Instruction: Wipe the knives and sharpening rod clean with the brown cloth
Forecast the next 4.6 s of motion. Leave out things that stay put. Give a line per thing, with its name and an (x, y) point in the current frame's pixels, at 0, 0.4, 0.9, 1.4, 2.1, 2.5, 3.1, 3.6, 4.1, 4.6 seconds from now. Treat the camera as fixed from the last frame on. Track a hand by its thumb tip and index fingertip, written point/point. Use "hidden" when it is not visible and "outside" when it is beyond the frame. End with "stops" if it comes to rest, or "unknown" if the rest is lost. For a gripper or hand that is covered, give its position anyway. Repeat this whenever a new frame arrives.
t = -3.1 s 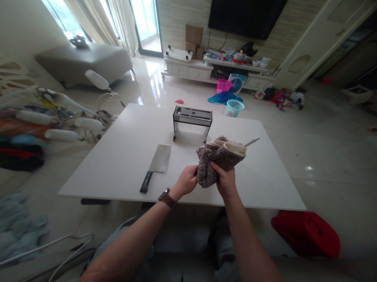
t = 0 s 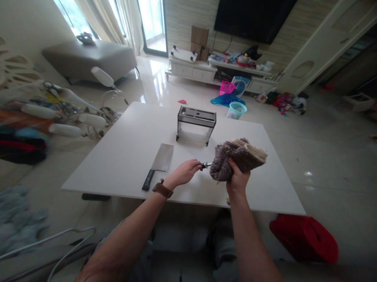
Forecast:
brown cloth: (237, 158) (242, 158) (219, 162) (218, 162) stops
black-handled sharpening rod: (210, 164) (213, 165) (249, 148) (247, 149) (245, 149) stops
right hand: (229, 158)/(237, 153) (238, 157)/(240, 152) (212, 163)/(216, 157) stops

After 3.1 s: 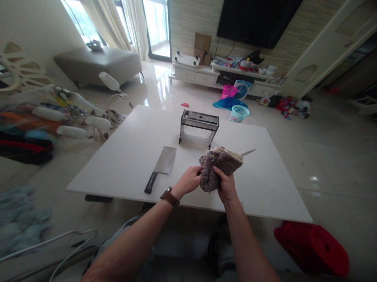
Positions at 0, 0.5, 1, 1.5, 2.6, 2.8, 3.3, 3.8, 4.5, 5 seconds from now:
brown cloth: (219, 166) (219, 166) (218, 166) (219, 167) (219, 167) (219, 167) (220, 167) (244, 163) (225, 165) (255, 164)
black-handled sharpening rod: (247, 153) (247, 153) (246, 153) (246, 153) (246, 153) (246, 154) (247, 154) (214, 168) (256, 158) (218, 170)
left hand: (206, 173)/(206, 179) (205, 174)/(205, 179) (205, 173)/(205, 179) (206, 174)/(206, 180) (206, 174)/(205, 180) (206, 174)/(205, 180) (207, 174)/(207, 180) (203, 173)/(199, 174) (204, 175)/(207, 176) (204, 176)/(200, 174)
right hand: (213, 167)/(217, 160) (213, 167)/(217, 160) (213, 167)/(216, 160) (213, 166)/(217, 160) (214, 167)/(217, 161) (213, 167)/(217, 161) (214, 166)/(217, 161) (241, 161)/(241, 157) (213, 168)/(218, 160) (247, 161)/(251, 157)

